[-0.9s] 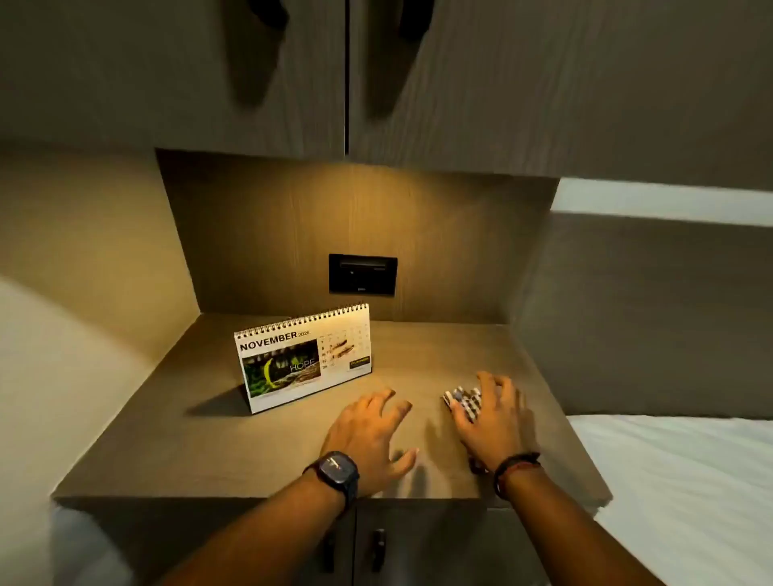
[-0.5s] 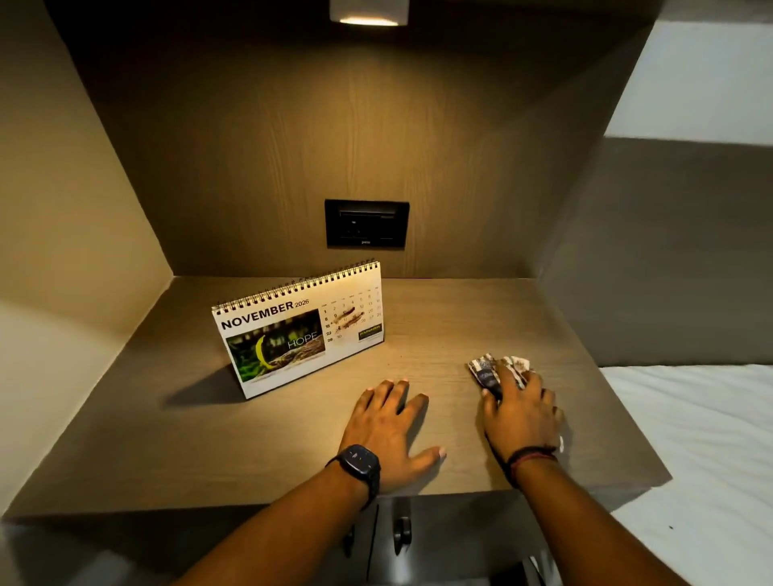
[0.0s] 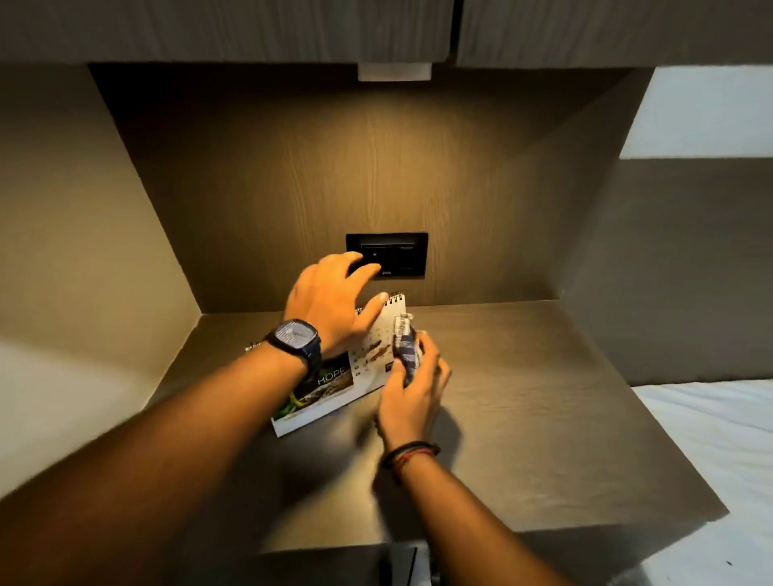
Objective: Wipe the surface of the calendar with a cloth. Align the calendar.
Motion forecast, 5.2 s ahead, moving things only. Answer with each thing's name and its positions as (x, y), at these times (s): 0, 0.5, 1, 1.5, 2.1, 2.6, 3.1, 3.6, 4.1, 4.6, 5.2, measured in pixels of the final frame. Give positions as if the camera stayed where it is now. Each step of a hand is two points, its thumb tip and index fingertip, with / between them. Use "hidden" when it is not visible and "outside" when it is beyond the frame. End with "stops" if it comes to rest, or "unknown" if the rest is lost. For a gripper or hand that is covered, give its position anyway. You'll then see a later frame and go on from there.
checkered cloth: (406, 347) (370, 346) (377, 343) (375, 346) (350, 364) (362, 365) (358, 357) (354, 370) (342, 386) (521, 378) (550, 425)
left hand: (380, 293)/(373, 263) (358, 308)/(362, 298) (359, 307)/(362, 297) (359, 308)/(364, 297) (359, 309)/(365, 291) (364, 317)/(366, 287) (364, 317)/(367, 288) (364, 318)/(366, 287) (364, 317)/(361, 289) (443, 381)/(440, 322) (404, 376)/(353, 334)
right hand: (397, 365)/(418, 332) (367, 372)/(383, 336) (374, 367)/(392, 336) (375, 371)/(390, 339) (348, 388)/(358, 349) (362, 388)/(378, 354) (352, 375)/(370, 340) (356, 391)/(368, 354) (356, 407)/(347, 368) (524, 396)/(527, 360) (441, 350)/(463, 323)

